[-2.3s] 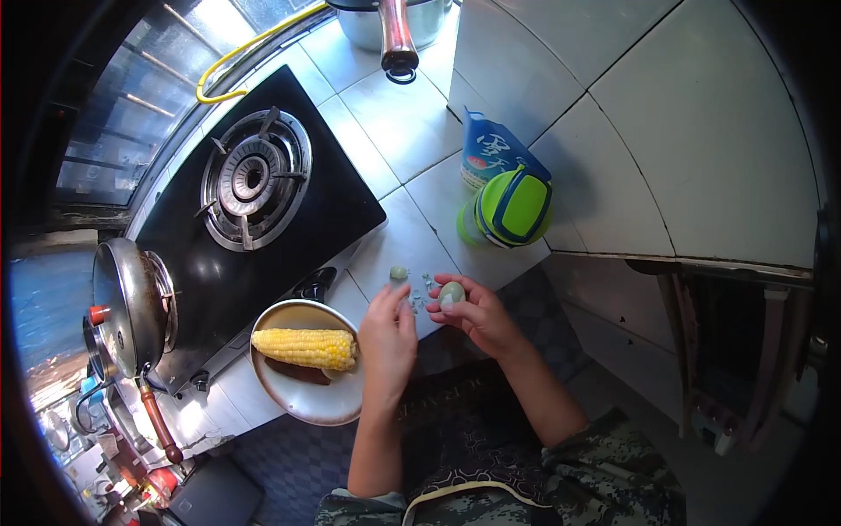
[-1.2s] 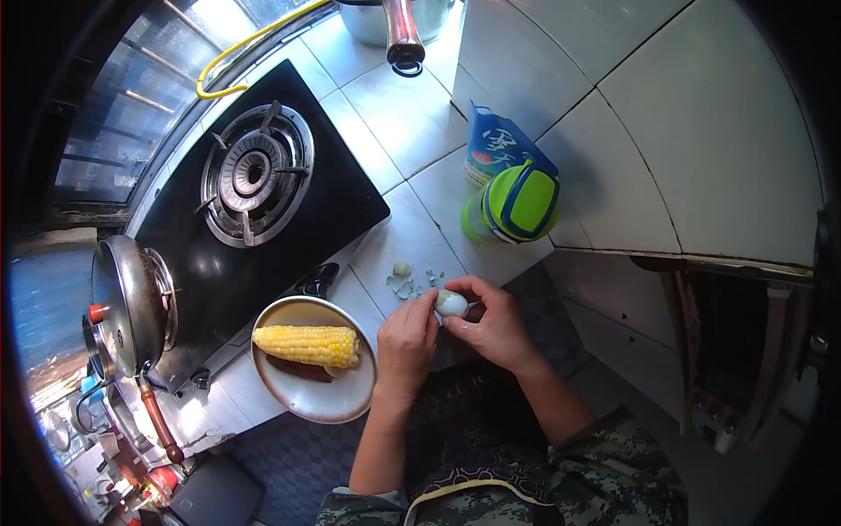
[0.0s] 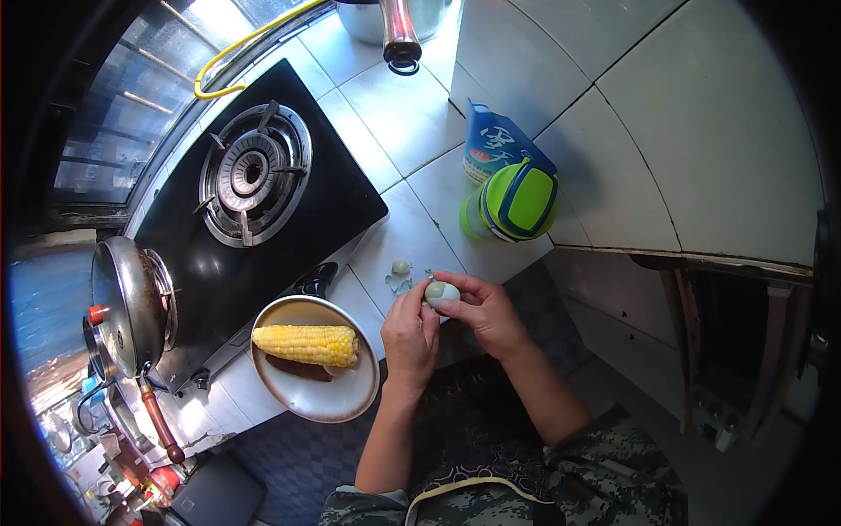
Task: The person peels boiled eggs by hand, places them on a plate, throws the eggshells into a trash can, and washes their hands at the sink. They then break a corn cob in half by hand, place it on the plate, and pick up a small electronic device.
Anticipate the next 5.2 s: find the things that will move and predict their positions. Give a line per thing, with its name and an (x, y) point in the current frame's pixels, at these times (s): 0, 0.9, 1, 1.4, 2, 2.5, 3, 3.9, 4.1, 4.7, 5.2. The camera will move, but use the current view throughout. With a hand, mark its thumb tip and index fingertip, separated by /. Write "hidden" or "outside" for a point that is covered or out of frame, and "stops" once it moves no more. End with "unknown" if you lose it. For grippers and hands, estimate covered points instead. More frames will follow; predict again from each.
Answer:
small boiled egg: (443, 295) (387, 311) (396, 304) (415, 312) (423, 317) (427, 303) (429, 303) (428, 296) (430, 299) (426, 311) (429, 323)
left hand: (427, 303)/(426, 281) (357, 313)/(374, 294) (367, 307)/(383, 291) (391, 311)/(404, 296) (403, 327)/(406, 307) (414, 314)/(414, 295) (413, 316)/(412, 291) (410, 309)/(409, 286) (396, 301)/(397, 285) (406, 319)/(401, 303) (410, 329)/(406, 315)
right hand: (442, 301)/(434, 273) (433, 292)/(432, 289) (432, 297)/(431, 290) (422, 315)/(418, 292) (422, 319)/(428, 299) (430, 305)/(437, 284) (416, 304)/(437, 287) (426, 298)/(446, 270) (432, 298)/(447, 272) (414, 311)/(435, 293) (413, 320)/(437, 306)

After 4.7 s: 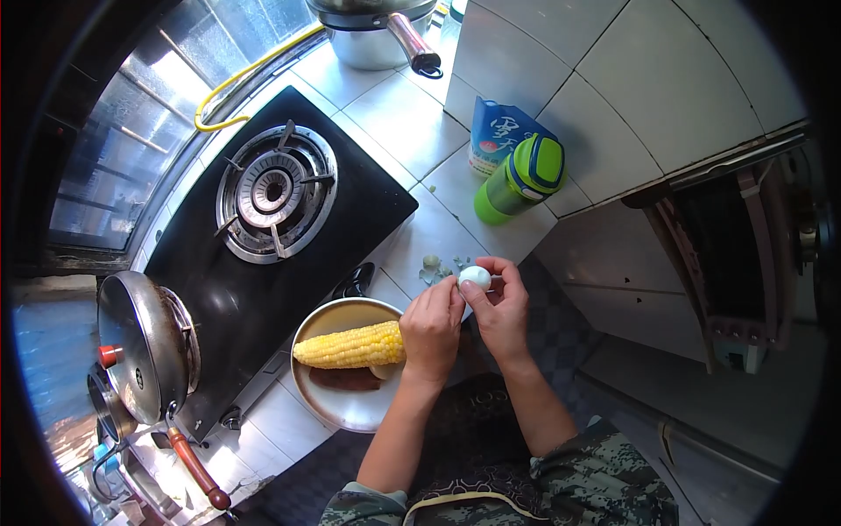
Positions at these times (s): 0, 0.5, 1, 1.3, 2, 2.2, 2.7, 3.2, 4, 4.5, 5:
left hand: (458, 292)/(452, 277) (465, 297)/(461, 284) (457, 300)/(454, 292) (459, 303)/(456, 295) (453, 295)/(454, 291) (455, 289)/(455, 287) (446, 288)/(448, 285) (471, 290)/(464, 277) stops
right hand: (464, 282)/(478, 264) (465, 290)/(483, 275) (471, 295)/(482, 276) (488, 281)/(476, 258) (492, 287)/(469, 260) (496, 286)/(473, 260) (483, 279)/(459, 266) (486, 283)/(475, 248) (478, 298)/(478, 266) (483, 303)/(487, 274) (476, 304)/(478, 276)

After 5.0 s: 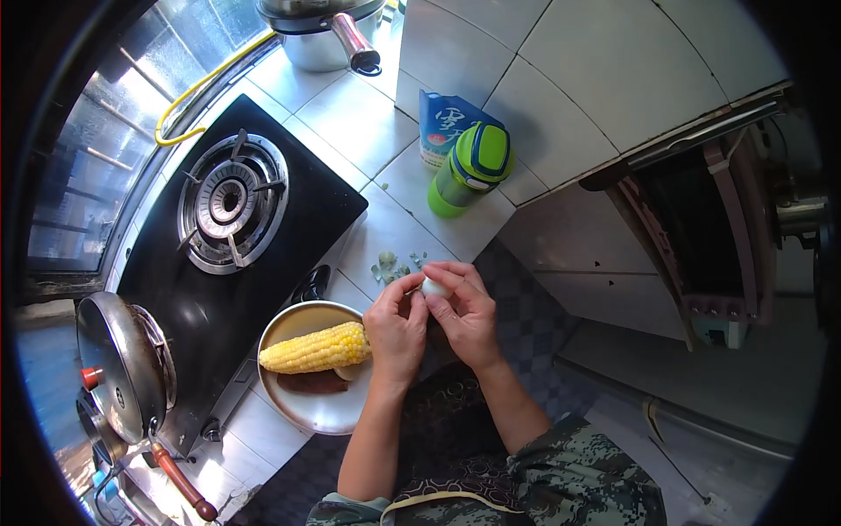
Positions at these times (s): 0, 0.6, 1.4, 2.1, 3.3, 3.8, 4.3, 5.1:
small boiled egg: (436, 285) (445, 273) (329, 404) stops
small boiled egg: (348, 371) (348, 371) (348, 371) (348, 371) (358, 366) (445, 251) (452, 251) (452, 251)
pile of eggshell pieces: (392, 268) (392, 268) (392, 268) (392, 268) (392, 268) (392, 268) (392, 268) (424, 306)
left hand: (417, 289)/(417, 276) (409, 287)/(410, 274) (455, 369)/(455, 337) (442, 350)/(433, 321) (433, 386)/(424, 366) (450, 362)/(449, 351) (451, 330)/(455, 319) (431, 317)/(438, 302)
right hand: (429, 299)/(427, 271) (464, 269)/(450, 246) (348, 408)/(336, 390) (405, 325)/(395, 315) (361, 392)/(338, 379) (447, 262)/(448, 231) (416, 281)/(411, 266) (421, 335)/(423, 329)

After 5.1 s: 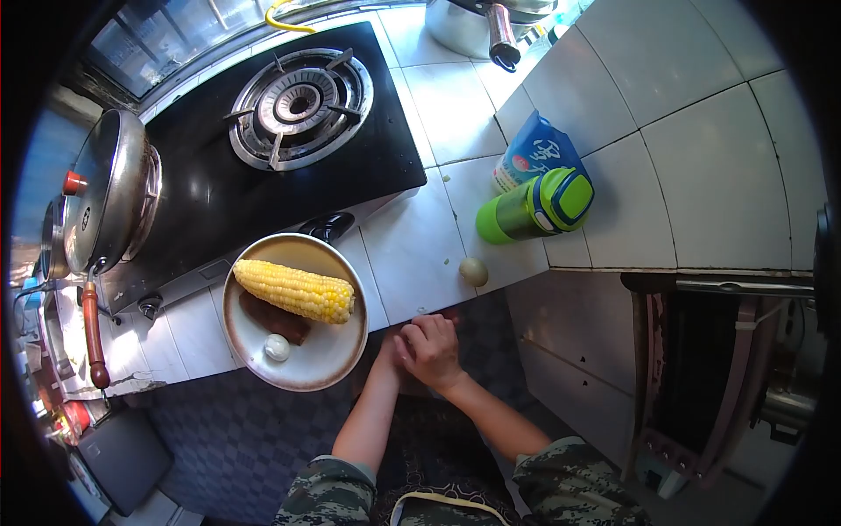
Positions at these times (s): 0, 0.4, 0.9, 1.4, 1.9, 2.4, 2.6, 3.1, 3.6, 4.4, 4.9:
pile of eggshell pieces: (420, 309) (424, 332) (417, 337) (410, 342) (361, 444) (194, 521) (162, 520) hidden hidden hidden hidden
left hand: (416, 324)/(430, 313) (415, 306)/(437, 305) (405, 303)/(427, 298) (406, 308)/(431, 305) (365, 403)/(389, 403) (196, 495)/(193, 497) (164, 498)/(159, 500) (106, 475)/(101, 475) unknown
right hand: (403, 334)/(408, 329) (436, 194)/(438, 182) (427, 338)/(428, 315) (427, 340)/(432, 310) (402, 480)/(393, 473) outside/(170, 521) (154, 523)/(149, 523) (101, 490)/(99, 492) (76, 453)/(75, 453) (37, 314)/(34, 310) (42, 271)/(43, 266)

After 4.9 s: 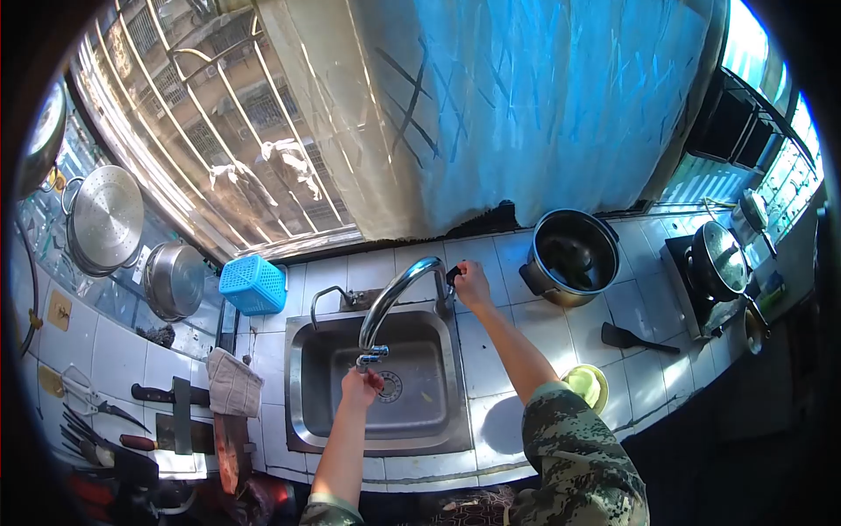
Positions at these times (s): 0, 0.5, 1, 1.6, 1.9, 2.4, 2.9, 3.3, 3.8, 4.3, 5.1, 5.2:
left hand: (365, 370)/(364, 367) (344, 359)/(359, 357) (367, 390)/(364, 390) (345, 399)/(347, 397) (274, 439)/(282, 436) (314, 524)/outside outside (703, 513)/(696, 519) (739, 451)/(735, 444) (768, 402)/(767, 396) (771, 372)/(767, 367) (772, 369)/(768, 365)
right hand: (458, 274)/(459, 270) (341, 356)/(345, 356) (414, 363)/(416, 358) (458, 287)/(461, 282) (446, 357)/(451, 348) outside outside outside (756, 474)/(754, 469) (772, 414)/(772, 412) (759, 323)/(762, 316) (759, 323)/(762, 316)

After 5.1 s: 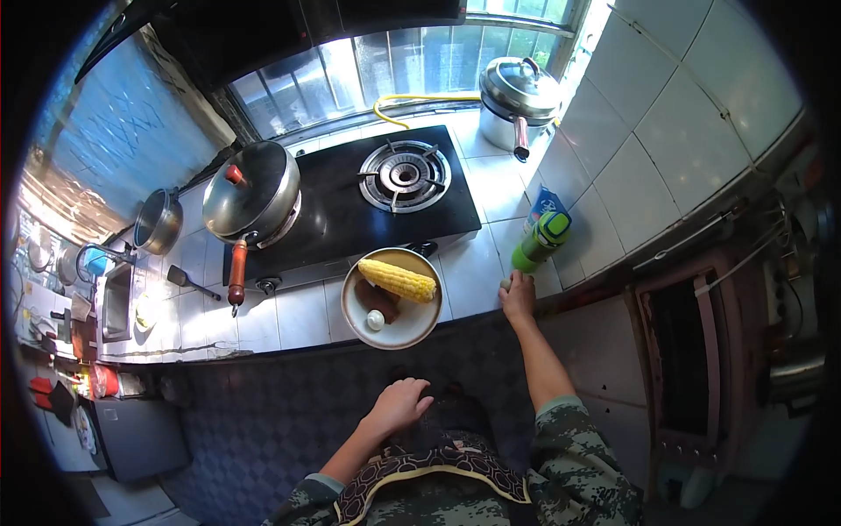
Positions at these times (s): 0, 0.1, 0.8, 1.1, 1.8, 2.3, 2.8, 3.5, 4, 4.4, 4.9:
left hand: (431, 401)/(427, 386) (435, 398)/(432, 382) (487, 295)/(484, 283) (490, 290)/(488, 283) (492, 290)/(489, 282) (488, 293)/(487, 284) (484, 288)/(481, 284) (486, 287)/(483, 288) (480, 285)/(475, 286) (484, 288)/(479, 288) (492, 291)/(489, 293)
right hand: (501, 288)/(512, 275) (502, 287)/(514, 276) (493, 297)/(499, 285) (495, 294)/(495, 279) (500, 295)/(500, 281) (498, 295)/(500, 281) (501, 294)/(503, 280) (504, 296)/(505, 283) stops

